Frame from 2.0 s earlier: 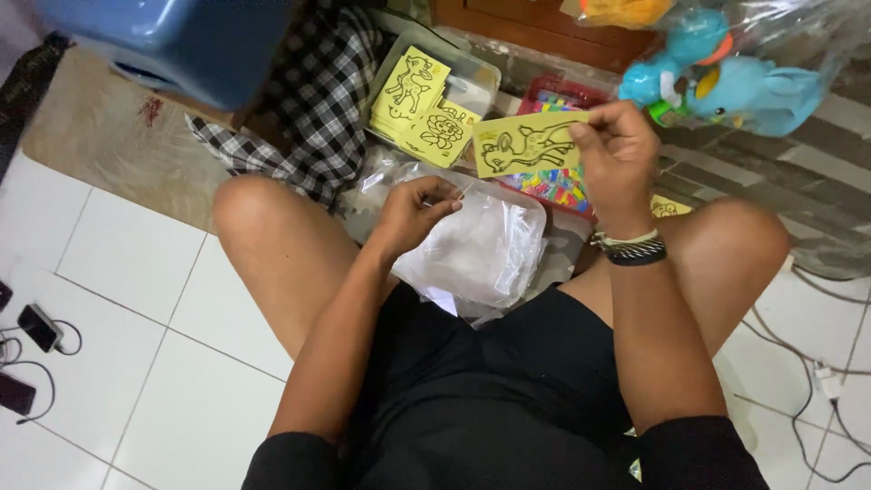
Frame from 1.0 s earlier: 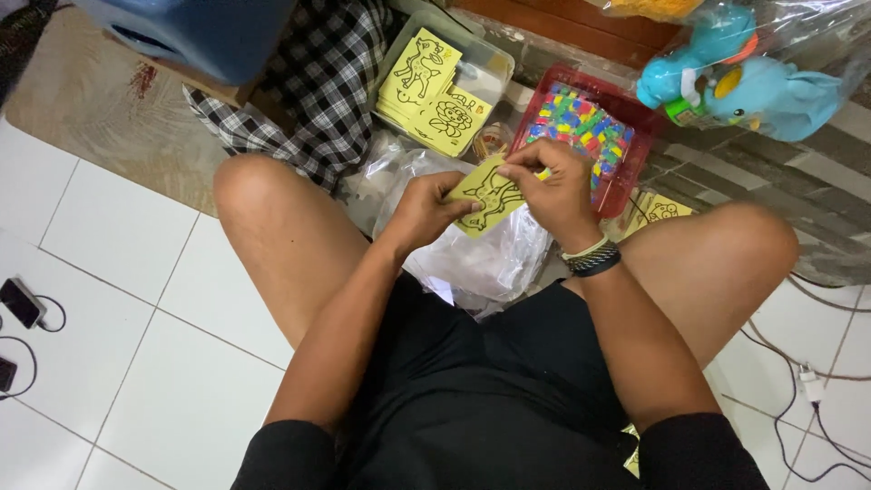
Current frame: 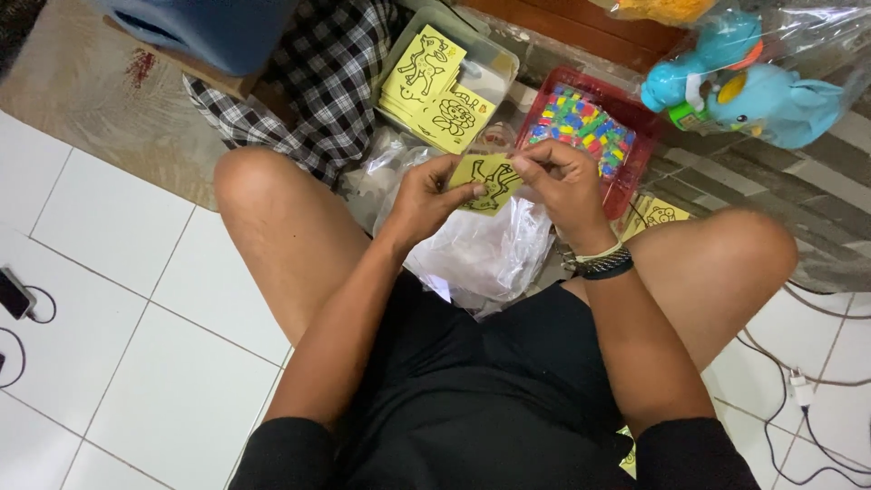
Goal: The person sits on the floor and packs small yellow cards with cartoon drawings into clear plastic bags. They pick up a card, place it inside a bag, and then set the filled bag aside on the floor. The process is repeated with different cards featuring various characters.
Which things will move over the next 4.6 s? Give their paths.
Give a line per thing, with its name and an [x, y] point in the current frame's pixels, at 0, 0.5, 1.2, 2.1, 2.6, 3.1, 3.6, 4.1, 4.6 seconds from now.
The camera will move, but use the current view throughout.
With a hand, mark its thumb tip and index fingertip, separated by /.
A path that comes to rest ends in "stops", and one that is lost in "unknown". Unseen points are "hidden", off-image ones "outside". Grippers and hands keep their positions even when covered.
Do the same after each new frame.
yellow card with deer drawing: [486, 184] [488, 192] [496, 190] [459, 162] [472, 167] [488, 185] stops
small clear plastic bag: [486, 182] [488, 185] [498, 184] [461, 154] [475, 159] [493, 177] stops
small multicolored packet: hidden hidden hidden [572, 141] [589, 115] [545, 135] [524, 161] [501, 176] [501, 208]
left hand: [487, 192]/[482, 176] [482, 180]/[481, 183] [480, 194]/[482, 185] [452, 171]/[448, 159] [458, 174]/[457, 167] [477, 188]/[473, 180] [471, 195]/[477, 182] [481, 199]/[483, 189] [484, 188]/[483, 173]
right hand: [513, 160]/[515, 160] [512, 163]/[507, 170] [552, 129]/[534, 130] [566, 149]/[562, 146] [604, 121]/[610, 112] [561, 135]/[563, 127] [542, 153]/[537, 144] [512, 173]/[511, 165] [519, 161]/[513, 151]

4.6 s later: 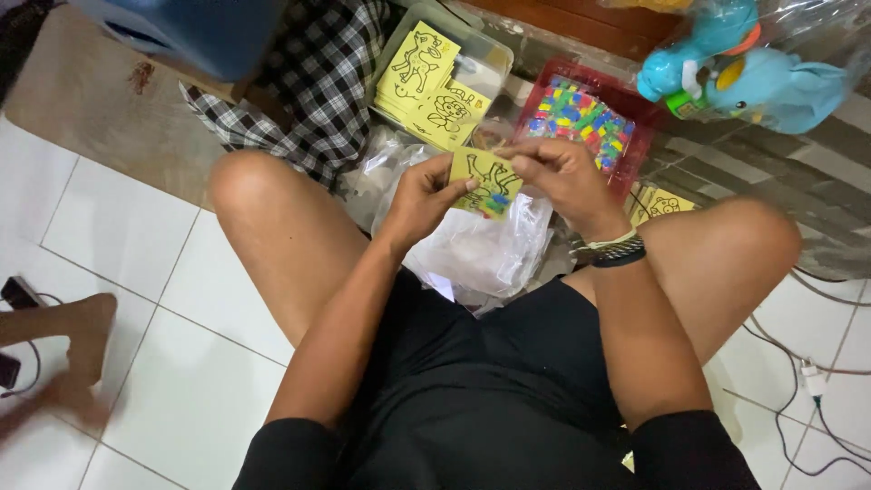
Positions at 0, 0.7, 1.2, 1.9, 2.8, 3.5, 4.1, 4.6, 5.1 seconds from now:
yellow card with deer drawing: [485, 184] [471, 194] [476, 186] [457, 186] [480, 189] [473, 175] [609, 125] [838, 427] [635, 439]
small clear plastic bag: [487, 178] [471, 183] [479, 178] [458, 183] [480, 189] [473, 175] [609, 125] [838, 427] [635, 439]
small multicolored packet: [495, 204] [480, 208] [479, 205] [461, 205] [494, 205] [484, 192] [622, 157] [825, 444] [622, 448]
left hand: [478, 185]/[477, 169] [455, 168]/[455, 147] [463, 172]/[436, 109] [456, 170]/[457, 138] [460, 179]/[457, 167] [444, 163]/[439, 157] [454, 171]/[455, 158] [429, 180]/[429, 173] [423, 199]/[418, 192]
right hand: [512, 156]/[505, 147] [493, 173]/[493, 185] [508, 147]/[507, 168] [483, 171]/[483, 140] [503, 155]/[503, 154] [499, 156]/[508, 155] [662, 129]/[667, 119] [866, 458]/[867, 459] [654, 457]/[651, 456]

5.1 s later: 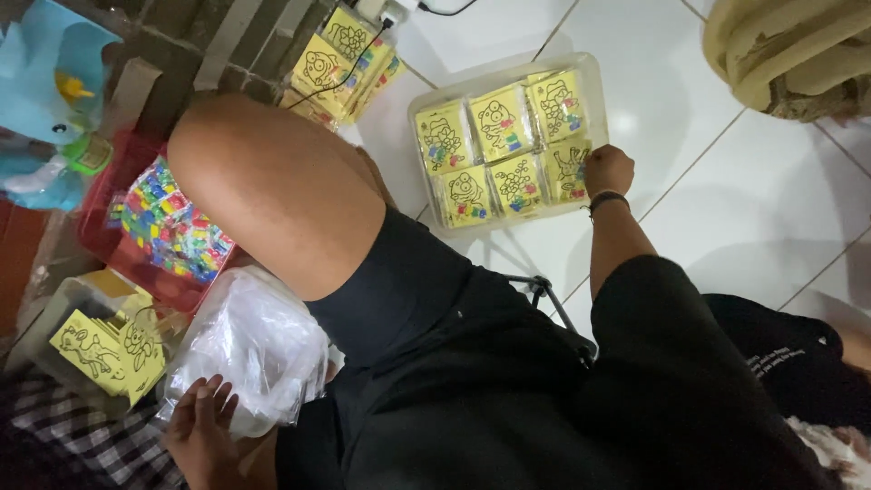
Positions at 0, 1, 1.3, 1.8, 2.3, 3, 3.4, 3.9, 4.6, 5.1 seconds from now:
small clear plastic bag: hidden hidden hidden [239, 337] [156, 364] [172, 368] [163, 351] [155, 349] [159, 357] [159, 359]
left hand: [202, 393]/[204, 384] [140, 406]/[141, 394] [90, 443]/[89, 432] [86, 450]/[78, 446] [144, 381]/[140, 377] [198, 365]/[117, 369] [166, 363]/[165, 361] [165, 363]/[158, 358] [158, 366]/[147, 357] [165, 366]/[151, 361]
right hand: [592, 161]/[592, 162] [472, 61]/[461, 50] [131, 319]/[103, 320] [241, 334]/[239, 329] [149, 378]/[137, 341] [179, 358]/[171, 365] [147, 339]/[132, 341] [110, 337]/[91, 328] [157, 358]/[150, 346] [165, 360]/[151, 349]

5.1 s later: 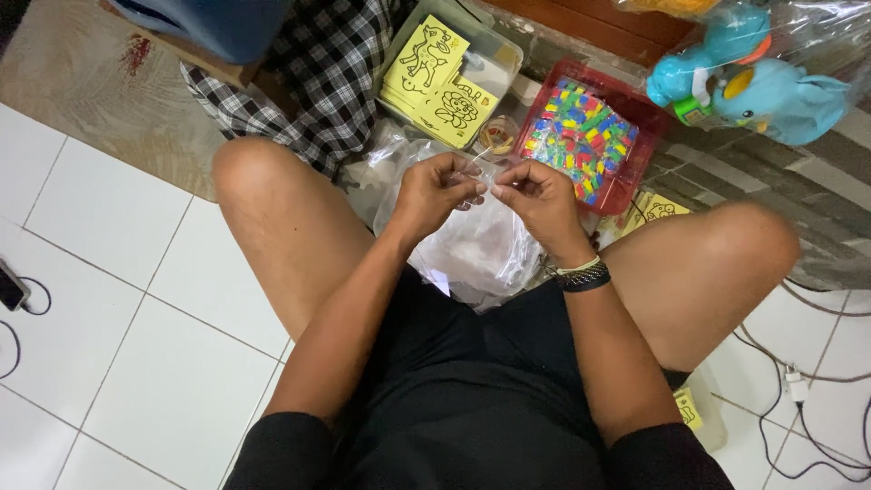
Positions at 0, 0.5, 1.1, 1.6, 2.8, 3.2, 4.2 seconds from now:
small clear plastic bag: [487, 184] [493, 175] [486, 185] [481, 182] [406, 101] [351, 63] [355, 71]
yellow card with flower drawing: [457, 110] [457, 110] [457, 110] [457, 110] [457, 110] [457, 110] [444, 122]
left hand: [479, 189]/[477, 173] [482, 185]/[477, 170] [482, 174]/[481, 174] [454, 176]/[456, 157] [385, 122]/[380, 84] [340, 75]/[342, 61] [358, 96]/[357, 82]
right hand: [491, 191]/[500, 178] [504, 183]/[516, 155] [485, 203]/[499, 205] [518, 183]/[513, 205] [418, 110]/[422, 126] [443, 145]/[453, 126] [459, 129]/[457, 133]

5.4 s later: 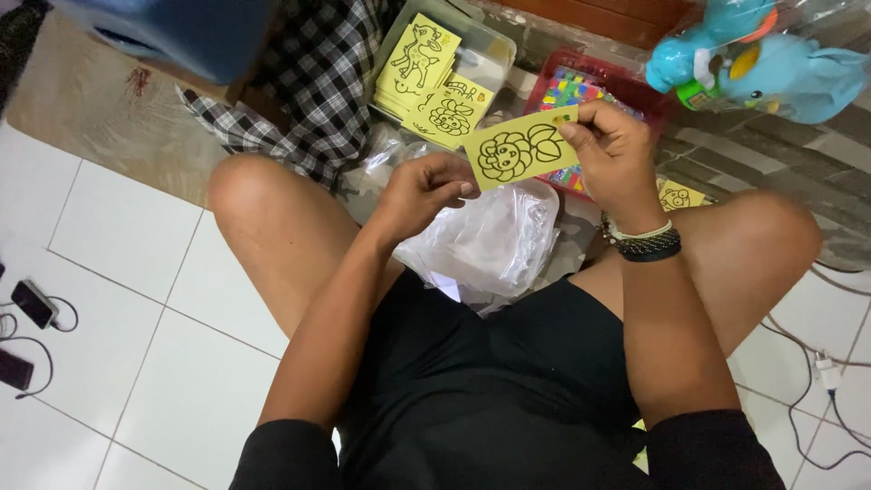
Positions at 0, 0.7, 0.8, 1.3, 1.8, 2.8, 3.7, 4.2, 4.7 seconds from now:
small clear plastic bag: [475, 191] [470, 200] [470, 201] [471, 193] [458, 203] [443, 168] [475, 180] [467, 186] [471, 177]
yellow card with flower drawing: [524, 148] [512, 159] [506, 164] [479, 185] [455, 212] [454, 175] [471, 188] [468, 194] [472, 185]
small multicolored packet: hidden hidden hidden hidden hidden [560, 140] [511, 151] [476, 189] [481, 196]
left hand: [468, 188]/[474, 169] [466, 185]/[470, 172] [467, 186]/[471, 172] [470, 191]/[471, 184] [463, 180]/[466, 168] [441, 169]/[434, 161] [467, 189]/[461, 180] [472, 191]/[468, 178] [474, 175]/[460, 172]
right hand: [565, 124]/[565, 137] [543, 122]/[534, 126] [534, 126]/[527, 127] [488, 161]/[498, 155] [478, 190]/[479, 166] [561, 147]/[557, 147] [512, 159]/[523, 130] [487, 168]/[486, 157] [494, 366]/[493, 356]

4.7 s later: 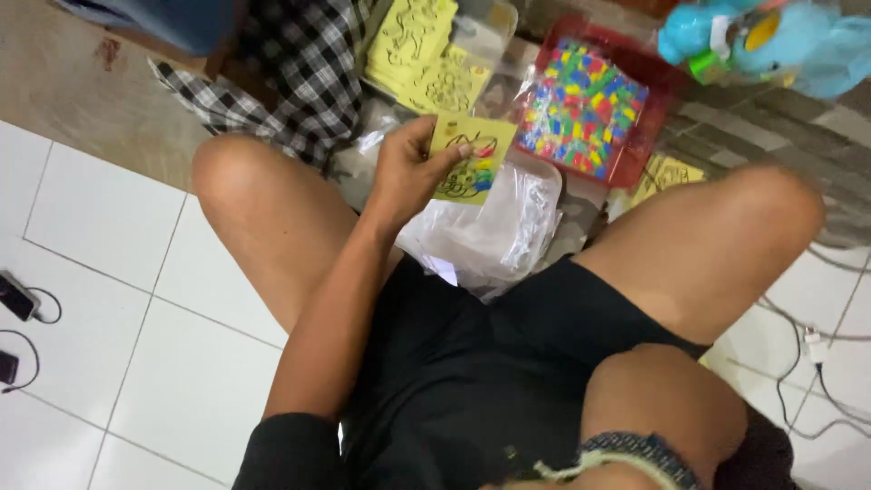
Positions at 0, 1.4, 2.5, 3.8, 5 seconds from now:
small clear plastic bag: [472, 151] [417, 126] [424, 134] [453, 170] [453, 156]
yellow card with flower drawing: [470, 159] [419, 134] [424, 142] [454, 178] [451, 170]
small multicolored packet: [483, 171] [444, 145] [442, 155] [464, 199] [458, 182]
thin small stick: hidden hidden [509, 97] [471, 146] hidden
left hand: [476, 148]/[460, 146] [411, 130]/[406, 108] [429, 143]/[425, 136] [452, 171]/[456, 157] [444, 137]/[451, 146]
right hand: [508, 358]/[507, 349] [482, 142]/[478, 134] [495, 111]/[502, 111] [464, 138]/[468, 127] [481, 137]/[483, 141]

